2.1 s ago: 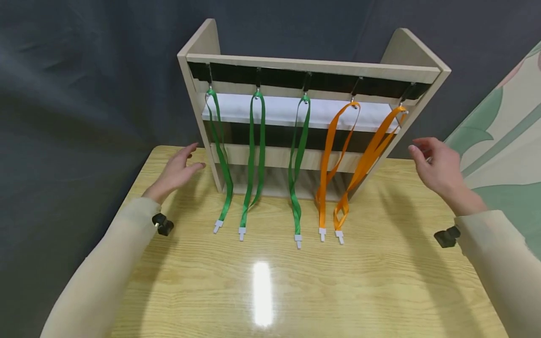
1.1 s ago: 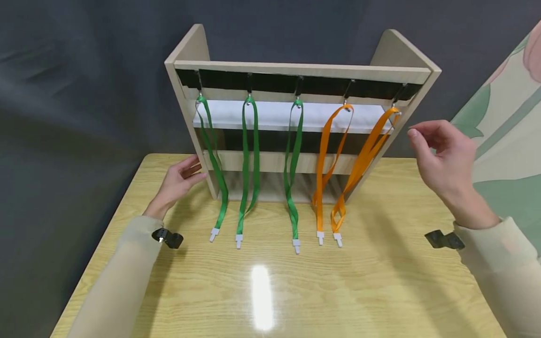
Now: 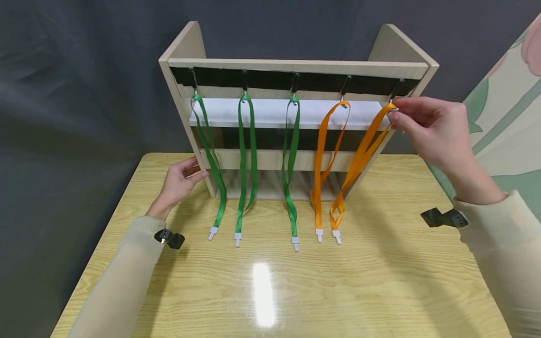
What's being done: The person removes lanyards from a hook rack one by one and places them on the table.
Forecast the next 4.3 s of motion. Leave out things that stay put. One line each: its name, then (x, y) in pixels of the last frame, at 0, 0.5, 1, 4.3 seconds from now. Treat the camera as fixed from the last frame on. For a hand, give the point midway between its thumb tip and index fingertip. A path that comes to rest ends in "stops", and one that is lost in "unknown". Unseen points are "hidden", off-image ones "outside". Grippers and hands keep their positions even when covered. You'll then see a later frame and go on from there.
orange lanyard: (357, 165) (358, 165) (367, 166) (438, 191)
right hand: (398, 112) (402, 116) (413, 115) (503, 138)

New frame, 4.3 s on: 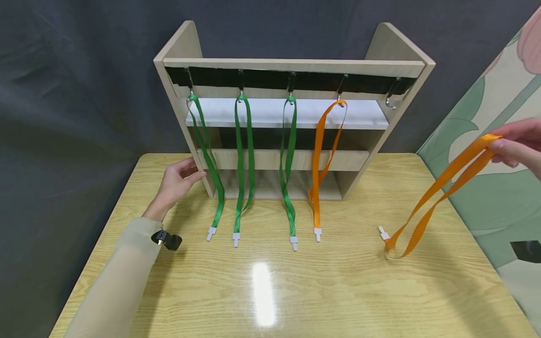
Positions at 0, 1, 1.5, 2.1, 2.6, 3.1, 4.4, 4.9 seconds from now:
orange lanyard: (435, 190) (410, 203) (407, 229) (397, 228) (393, 235) (392, 241) (391, 247) (390, 248)
right hand: (499, 136) (455, 163) (446, 176) (433, 194) (427, 204) (422, 214) (419, 246) (417, 250)

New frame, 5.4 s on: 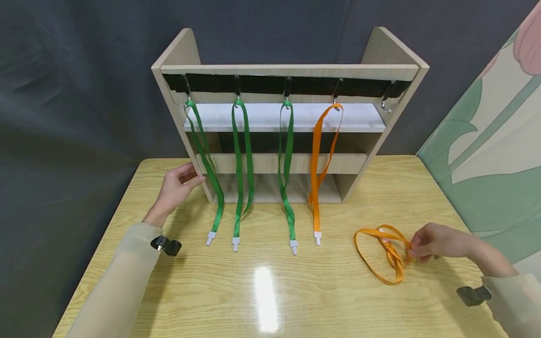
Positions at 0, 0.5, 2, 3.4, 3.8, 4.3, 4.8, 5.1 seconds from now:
orange lanyard: (315, 171) (315, 171) (315, 171) (314, 171) (314, 171) (326, 165) (352, 163) (358, 156)
right hand: (418, 253) (414, 230) (355, 138) (341, 116) (344, 116) (360, 111) (387, 92) (401, 81)

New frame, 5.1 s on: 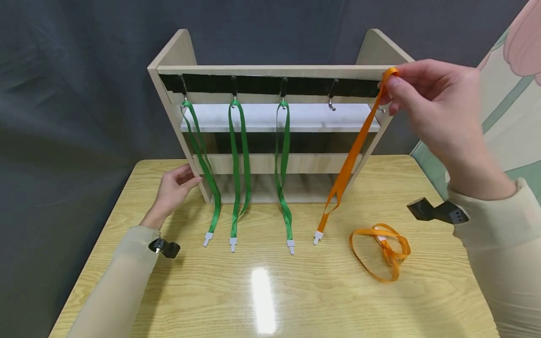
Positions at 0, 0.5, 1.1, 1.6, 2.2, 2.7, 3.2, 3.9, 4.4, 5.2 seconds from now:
orange lanyard: (353, 156) (364, 138) (374, 160) (372, 196) (360, 217) (350, 226) (341, 235) (337, 234) stops
right hand: (394, 82) (414, 67) (422, 100) (416, 140) (395, 163) (377, 173) (362, 175) (366, 181) (358, 180) (355, 200)

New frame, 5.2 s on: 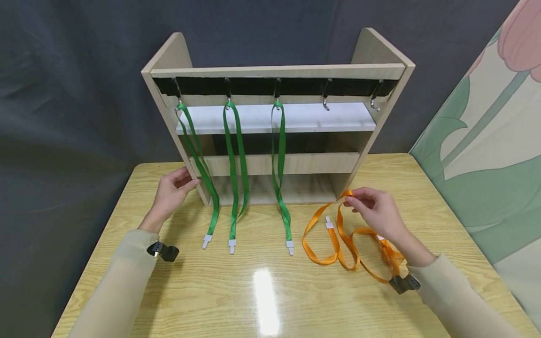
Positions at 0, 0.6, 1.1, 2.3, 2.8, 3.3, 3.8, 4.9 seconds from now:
right hand: (353, 200) (352, 225) (351, 234) (346, 242) (343, 237) (326, 203) (305, 154) (285, 110)

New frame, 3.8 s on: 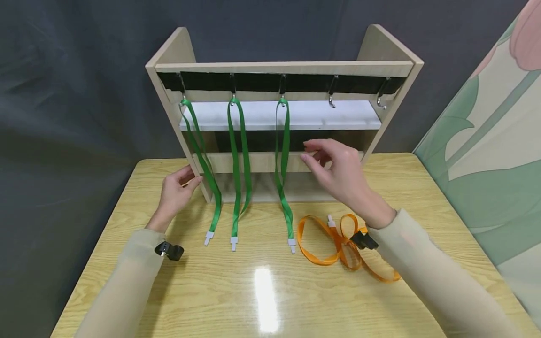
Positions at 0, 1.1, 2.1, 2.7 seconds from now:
green lanyard: (282, 171) (282, 171) (287, 170) (283, 151)
right hand: (309, 152) (290, 107) (299, 97) (304, 76)

